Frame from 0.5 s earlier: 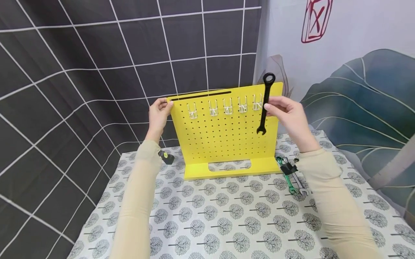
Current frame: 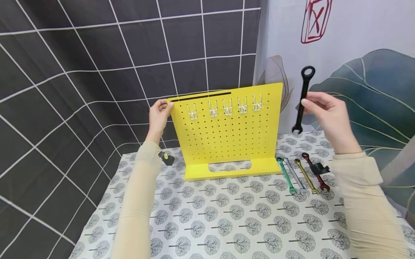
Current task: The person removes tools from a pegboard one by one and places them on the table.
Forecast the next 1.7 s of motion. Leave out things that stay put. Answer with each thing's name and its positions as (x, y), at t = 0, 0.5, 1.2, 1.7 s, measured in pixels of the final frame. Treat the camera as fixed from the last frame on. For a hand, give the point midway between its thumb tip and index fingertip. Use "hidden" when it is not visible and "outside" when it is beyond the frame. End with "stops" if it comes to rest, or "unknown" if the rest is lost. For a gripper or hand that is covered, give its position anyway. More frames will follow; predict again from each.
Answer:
black combination wrench: (303, 100) (333, 108) (336, 137) (337, 152)
right hand: (307, 98) (337, 104) (340, 128) (341, 145)

